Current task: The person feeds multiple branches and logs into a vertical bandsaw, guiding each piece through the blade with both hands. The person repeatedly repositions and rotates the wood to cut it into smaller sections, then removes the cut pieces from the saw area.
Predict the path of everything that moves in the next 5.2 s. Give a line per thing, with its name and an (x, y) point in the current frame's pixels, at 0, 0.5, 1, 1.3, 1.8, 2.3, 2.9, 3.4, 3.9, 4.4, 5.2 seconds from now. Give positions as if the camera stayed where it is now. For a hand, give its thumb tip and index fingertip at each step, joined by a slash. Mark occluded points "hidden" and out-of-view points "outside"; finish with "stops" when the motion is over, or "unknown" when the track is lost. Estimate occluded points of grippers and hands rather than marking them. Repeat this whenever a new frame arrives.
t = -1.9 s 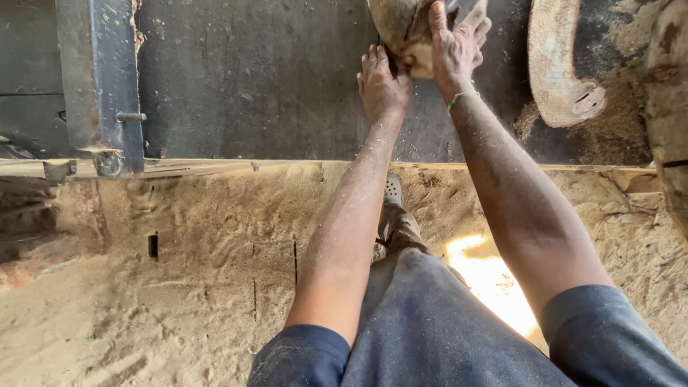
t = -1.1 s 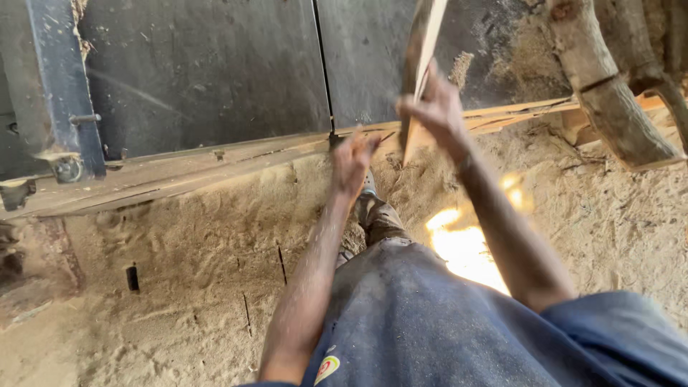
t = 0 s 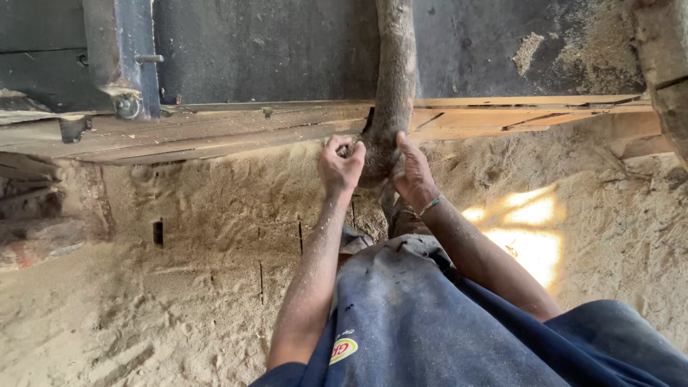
hook-shaped branch with a sawn side: (394, 70) (395, 43) (394, 16) outside outside outside hidden hidden hidden hidden hidden
thick greenish log with a saw notch: (664, 54) (664, 54) (664, 54) (664, 54) (664, 54) (664, 54) (639, 40) (647, 78) (476, 179) (458, 154) (374, 147)
left hand: (355, 147)/(351, 148) (355, 111)/(347, 110) (351, 74)/(347, 78) (351, 41)/(345, 44) (363, 60)/(347, 38) (367, 60)/(348, 38) (366, 65)/(349, 45) (543, 172)/(521, 158) (487, 263)/(496, 250) (454, 205)/(468, 202) (392, 188)/(393, 173)
right hand: (396, 135)/(394, 137) (366, 162)/(393, 121) (372, 115)/(390, 86) (372, 82)/(388, 54) (376, 54)/(384, 14) (570, 73)/(570, 78) (614, 98)/(657, 66) (627, 130)/(681, 98) (470, 350)/(505, 297) (449, 201)/(487, 161) (414, 227)/(394, 200)

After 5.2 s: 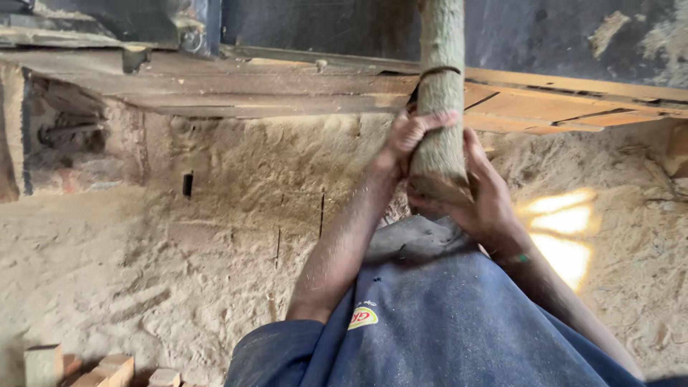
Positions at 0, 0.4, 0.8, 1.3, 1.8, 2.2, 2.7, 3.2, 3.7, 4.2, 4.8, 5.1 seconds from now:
thick greenish log with a saw notch: (442, 70) (448, 33) outside (462, 79) (467, 45) (472, 13) outside outside outside outside outside outside
left hand: (450, 119)/(449, 112) (453, 90)/(432, 72) (457, 22)/(439, 23) (480, 182)/(458, 152) (450, 127)/(442, 108) (445, 97)/(436, 86) (452, 57)/(441, 55) (446, 29)/(439, 23) (447, 6)/outside outside outside outside
right hand: (472, 152)/(450, 132) (456, 111)/(457, 91) (463, 48)/(459, 30) (450, 242)/(488, 181) (449, 170)/(480, 124) (458, 127)/(474, 97) (467, 80)/(472, 72) (462, 48)/(479, 33) (483, 15)/(492, 4) outside outside outside

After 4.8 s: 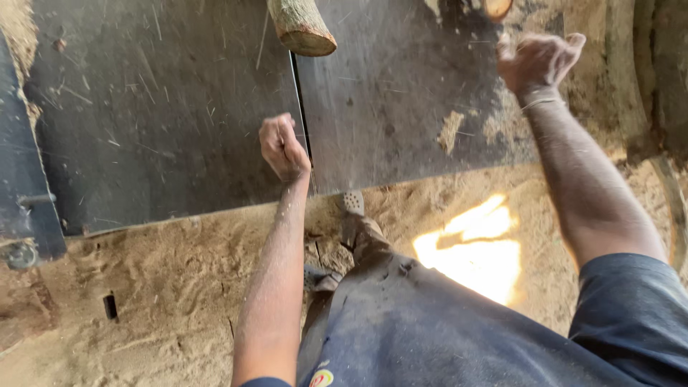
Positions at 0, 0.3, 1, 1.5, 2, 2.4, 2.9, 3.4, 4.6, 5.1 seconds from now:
pale branch with a side stub: (496, 8) outside (367, 184) (329, 187) (329, 157) (324, 126) (326, 98) (329, 81) hidden hidden
thin curved gray branch: (640, 134) (640, 134) hidden hidden hidden hidden hidden hidden (621, 203) (441, 211)
left hand: (279, 118)/(291, 125) (291, 123)/(298, 131) (380, 312)/(360, 267) (350, 288)/(344, 260) (345, 256)/(349, 237) (334, 229)/(328, 215) (348, 189)/(338, 186) (337, 169)/(332, 164) (352, 201)/(343, 189) (433, 307)/(421, 282)
right hand: (504, 39)/(519, 57) (463, 4)/outside (364, 321)/(377, 280) (338, 300)/(372, 254) (334, 266)/(360, 231) (333, 216)/(362, 187) (324, 155)/(354, 127) (324, 140)/(355, 101) (613, 276)/(622, 280) (447, 271)/(466, 274)

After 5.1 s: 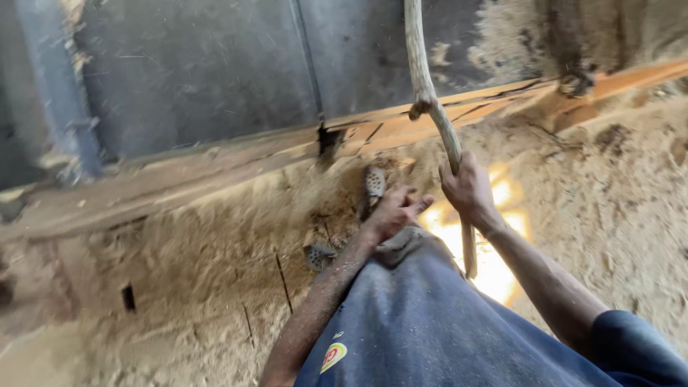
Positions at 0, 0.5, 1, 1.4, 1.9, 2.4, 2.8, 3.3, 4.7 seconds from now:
thin curved gray branch: (426, 97) (310, 109) (305, 115) (293, 77) (274, 36) (246, 31) outside hidden hidden
dark rough-barked branch: (566, 38) (566, 38) (566, 38) (566, 38) (566, 38) (566, 38) (550, 43) (473, 8) (315, 69)
left hand: (431, 194)/(419, 186) (340, 214)/(364, 234) (330, 228)/(355, 254) (314, 180)/(340, 205) (270, 91)/(296, 95) (210, 72)/(224, 83) (315, 165)/(309, 160) (397, 77)/(391, 79) (338, 193)/(330, 194)
right hand: (440, 163)/(460, 166) (329, 157)/(323, 154) (323, 176)/(323, 154) (309, 127)/(301, 120) (272, 44)/(271, 47) (514, 111)/(528, 105) (533, 113)/(580, 79) (432, 72)/(440, 62) outside

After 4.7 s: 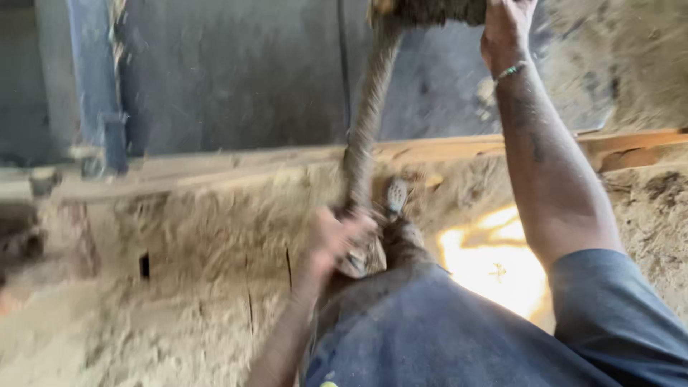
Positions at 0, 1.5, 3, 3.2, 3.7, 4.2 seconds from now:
dark rough-barked branch: (371, 102) (296, 61) (347, 145) (345, 142) (342, 99) (344, 72)
left hand: (369, 224)/(360, 220) (250, 145)/(257, 162) (351, 217)/(367, 229) (340, 223)/(358, 223) (331, 186)/(348, 178) (332, 141)/(346, 145)
right hand: outside outside (352, 243)/(379, 222) (353, 233)/(380, 221) (338, 186)/(366, 179) (347, 144)/(370, 136)

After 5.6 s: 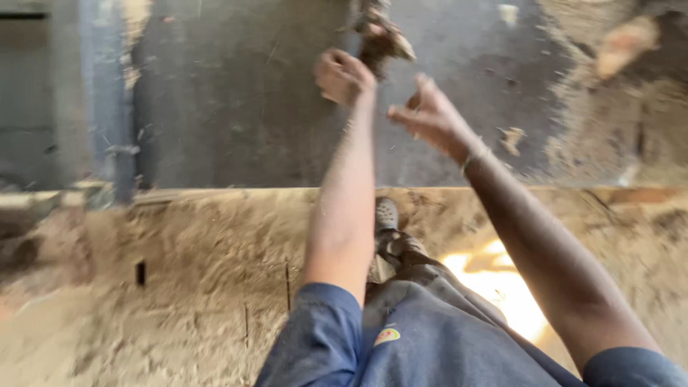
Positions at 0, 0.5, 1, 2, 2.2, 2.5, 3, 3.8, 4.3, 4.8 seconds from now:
dark rough-barked branch: (376, 27) outside outside hidden hidden hidden hidden hidden hidden hidden
gnarled dark log with a knobby end: (640, 38) (640, 38) (676, 50) (439, 177) (436, 176) (410, 207) (401, 156) (400, 101) (411, 86) (405, 49)
left hand: (345, 55)/(338, 53) (337, 104)/(332, 101) (364, 123)/(353, 117) (391, 151)/(391, 126) (394, 148)/(400, 129) (375, 194)/(377, 186) (363, 141)/(376, 132) (355, 90)/(358, 81) (359, 91)/(358, 81) (353, 48)/(349, 49)

